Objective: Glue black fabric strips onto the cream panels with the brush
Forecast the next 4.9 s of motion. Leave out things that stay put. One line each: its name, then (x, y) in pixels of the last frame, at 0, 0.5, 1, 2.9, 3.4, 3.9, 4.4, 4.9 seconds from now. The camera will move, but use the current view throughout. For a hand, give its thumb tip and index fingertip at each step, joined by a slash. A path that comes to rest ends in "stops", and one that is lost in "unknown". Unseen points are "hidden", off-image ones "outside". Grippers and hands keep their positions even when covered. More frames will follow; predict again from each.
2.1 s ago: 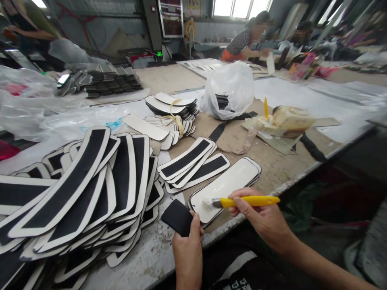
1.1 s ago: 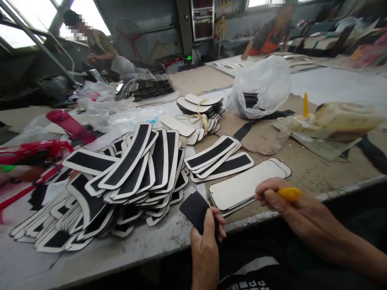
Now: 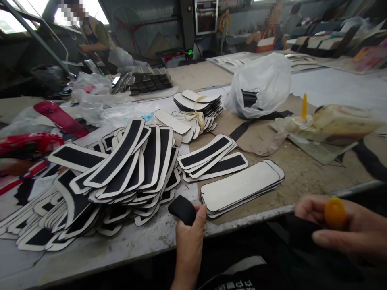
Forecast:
yellow-handled glue brush: (336, 219) (225, 192) (213, 185) (260, 165) (263, 164) (284, 161) (293, 175) (296, 181)
bunch of black fabric strips: (183, 210) (186, 199) (187, 197) hidden hidden hidden (184, 204) (180, 208)
cream panel: (240, 186) (240, 186) (240, 186) (240, 186) (240, 186) (235, 183) (236, 194) (238, 202)
black fabric strip: (305, 238) (232, 204) (229, 196) (229, 190) (228, 191) (233, 188) (235, 195) (237, 202)
left hand: (204, 206)/(201, 210) (206, 197)/(205, 201) (204, 196)/(204, 199) unknown
right hand: (299, 227)/(295, 227) (222, 202)/(223, 201) (215, 193)/(217, 192) (257, 175)/(263, 175) (256, 172)/(268, 172) (270, 162)/(279, 170) (272, 175)/(286, 184) (273, 181)/(290, 191)

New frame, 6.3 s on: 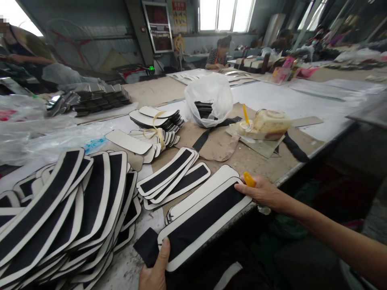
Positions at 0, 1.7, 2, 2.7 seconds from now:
yellow-handled glue brush: (251, 184) hidden (185, 176) (230, 178)
bunch of black fabric strips: (148, 246) (116, 281) outside hidden
cream panel: (203, 221) (201, 221) (131, 210) (4, 223)
black fabric strip: (203, 221) (200, 221) (133, 209) (4, 223)
left hand: (166, 232)/(164, 238) (135, 271)/(143, 270) outside unknown

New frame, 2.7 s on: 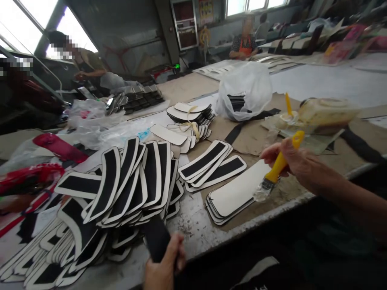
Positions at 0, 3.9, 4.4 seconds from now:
yellow-handled glue brush: (278, 167) hidden (224, 187)
bunch of black fabric strips: hidden (185, 252) (195, 208)

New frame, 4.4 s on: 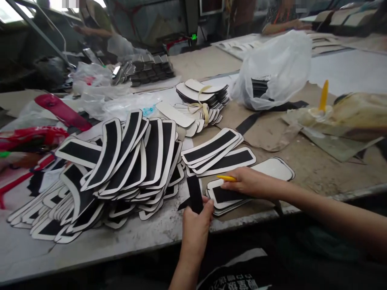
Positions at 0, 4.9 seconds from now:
yellow-handled glue brush: (230, 179) (326, 186)
bunch of black fabric strips: (195, 194) (188, 199)
cream panel: (257, 175) (263, 196)
black fabric strip: (242, 194) (259, 195)
left hand: (213, 198)/(209, 201) (206, 199)/(201, 195)
right hand: (222, 187)/(232, 192) (294, 176)/(294, 184)

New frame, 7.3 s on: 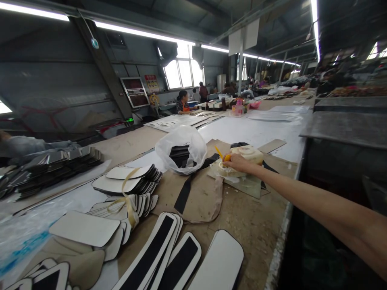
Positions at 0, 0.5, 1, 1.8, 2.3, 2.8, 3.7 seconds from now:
yellow-handled glue brush: (228, 158) (241, 155) (256, 185) outside (243, 277) outside outside
right hand: (224, 163)/(224, 164) (236, 155)/(236, 157) (247, 183)/(246, 184) outside (236, 280)/(231, 270) outside outside

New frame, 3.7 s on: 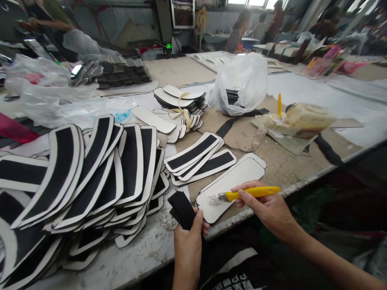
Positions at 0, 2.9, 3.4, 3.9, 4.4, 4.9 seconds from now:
yellow-handled glue brush: (245, 194) hidden (309, 182) (218, 188) (206, 190) (210, 190)
bunch of black fabric strips: (183, 209) hidden hidden (183, 201) (182, 200) (183, 198)
black fabric strip: hidden hidden (290, 173) (232, 201) (222, 198) (225, 198)

